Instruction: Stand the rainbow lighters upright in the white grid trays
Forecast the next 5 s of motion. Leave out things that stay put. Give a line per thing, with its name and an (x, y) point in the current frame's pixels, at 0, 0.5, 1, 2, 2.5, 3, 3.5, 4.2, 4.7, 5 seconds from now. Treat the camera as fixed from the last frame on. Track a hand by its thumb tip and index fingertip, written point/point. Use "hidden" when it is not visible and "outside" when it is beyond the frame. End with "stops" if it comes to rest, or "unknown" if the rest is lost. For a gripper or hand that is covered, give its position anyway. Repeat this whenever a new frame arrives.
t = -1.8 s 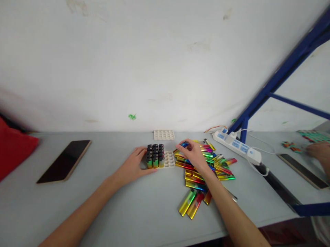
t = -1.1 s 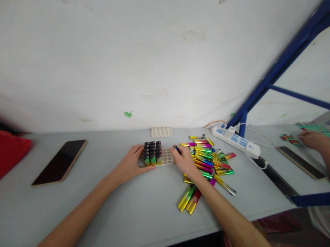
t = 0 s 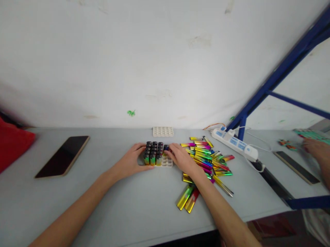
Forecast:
silver and gold lighter: hidden hidden (193, 139) (177, 148) (176, 151) (176, 148) (168, 150) (165, 148) stops
red and gold lighter: hidden hidden hidden hidden hidden hidden hidden hidden (200, 137) (192, 136)
right hand: (164, 151)/(167, 155) (165, 151)/(164, 152) (196, 138)/(190, 135) (176, 136)/(173, 146) (173, 137)/(176, 154) (174, 139)/(171, 147) (166, 149)/(167, 149) (197, 140)/(193, 136) (199, 137)/(196, 138) (190, 133)/(189, 135)

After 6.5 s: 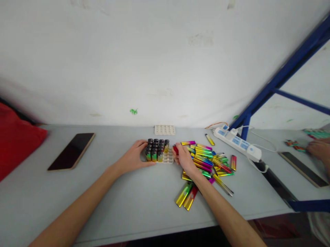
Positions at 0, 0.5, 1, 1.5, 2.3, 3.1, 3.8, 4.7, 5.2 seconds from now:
red and gold lighter: (176, 150) (171, 144) (165, 149) (167, 148) (168, 142) stops
purple and gold lighter: (188, 143) (188, 143) (188, 143) (188, 143) (187, 137) (180, 142) (184, 143) (169, 149) (167, 149)
right hand: (173, 136)/(175, 154) (169, 144)/(170, 148) (164, 153)/(164, 152) (166, 153)/(169, 152) (184, 139)/(181, 139) (178, 134)/(177, 144) (176, 139)/(180, 149) (165, 153)/(167, 155) (182, 142)/(184, 146)

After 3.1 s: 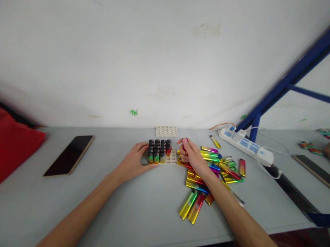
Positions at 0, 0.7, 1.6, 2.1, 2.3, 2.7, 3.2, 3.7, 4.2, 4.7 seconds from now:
purple and gold lighter: (184, 146) (188, 147) (172, 153) (169, 153) stops
green and gold lighter: hidden hidden hidden hidden (207, 148) (207, 147) (197, 137) (189, 149) (185, 151) (181, 151)
right hand: (181, 136)/(180, 147) (179, 141)/(183, 152) (167, 156)/(169, 158) (186, 144)/(187, 149) (204, 146)/(204, 147) (207, 153)/(206, 151) (202, 129)/(198, 131) (179, 142)/(185, 155) (174, 146)/(183, 157) (174, 150)/(179, 158)

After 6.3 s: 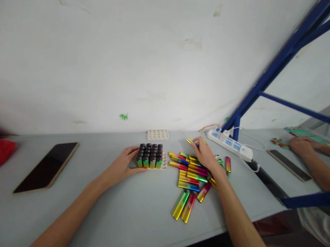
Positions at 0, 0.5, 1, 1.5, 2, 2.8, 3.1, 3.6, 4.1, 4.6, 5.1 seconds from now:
blue and gold lighter: (193, 143) (180, 147) (178, 147) (175, 147) (167, 148) stops
purple and gold lighter: (199, 147) (199, 147) (199, 147) (199, 147) (199, 147) (197, 146) (197, 137) (179, 142) (178, 148) (175, 148) (167, 153)
right hand: (190, 144)/(191, 144) (176, 138)/(175, 150) unknown

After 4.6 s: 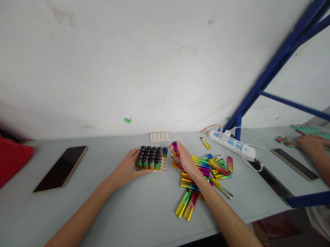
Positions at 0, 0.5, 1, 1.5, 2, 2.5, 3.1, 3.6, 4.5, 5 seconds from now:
purple and gold lighter: (176, 149) (168, 154) (164, 157) (163, 150) stops
red and gold lighter: (179, 157) (179, 157) (179, 157) (179, 157) (179, 157) (175, 154) (182, 145) (179, 151) (169, 153) (168, 152)
right hand: (177, 139)/(169, 150) (165, 153)/(167, 154) (161, 157)/(168, 160) (182, 149)/(186, 150) (182, 158)/(182, 155) (176, 155)/(175, 155) (185, 134)/(183, 140) (170, 147)/(178, 156) (165, 153)/(169, 158) (162, 155)/(171, 160)

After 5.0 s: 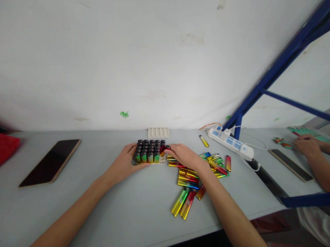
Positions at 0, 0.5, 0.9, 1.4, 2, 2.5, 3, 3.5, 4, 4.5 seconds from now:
blue and gold lighter: hidden hidden (180, 157) (175, 151) (178, 143) (176, 151) (170, 150) (163, 154) stops
right hand: (159, 152)/(168, 157) (158, 154)/(166, 156) (178, 161)/(179, 159) (178, 152)/(176, 150) (176, 139)/(173, 141) (172, 139)/(175, 155) (165, 148)/(169, 153) (158, 157)/(162, 157) (197, 145)/(200, 153) (199, 174)/(196, 173)

